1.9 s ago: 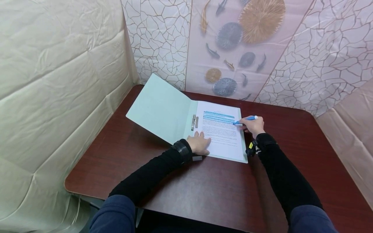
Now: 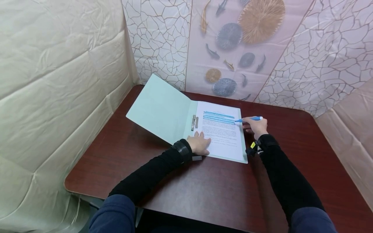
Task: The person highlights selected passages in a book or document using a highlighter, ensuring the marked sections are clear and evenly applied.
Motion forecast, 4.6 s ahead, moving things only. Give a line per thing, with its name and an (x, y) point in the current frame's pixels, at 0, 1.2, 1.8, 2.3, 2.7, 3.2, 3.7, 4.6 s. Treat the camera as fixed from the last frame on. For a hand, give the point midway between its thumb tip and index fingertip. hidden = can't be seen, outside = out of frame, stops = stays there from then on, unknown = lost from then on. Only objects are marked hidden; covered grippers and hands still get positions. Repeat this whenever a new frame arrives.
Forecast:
blue highlighter: (249, 120) (216, 116) stops
right hand: (246, 118) (218, 114) (216, 114) stops

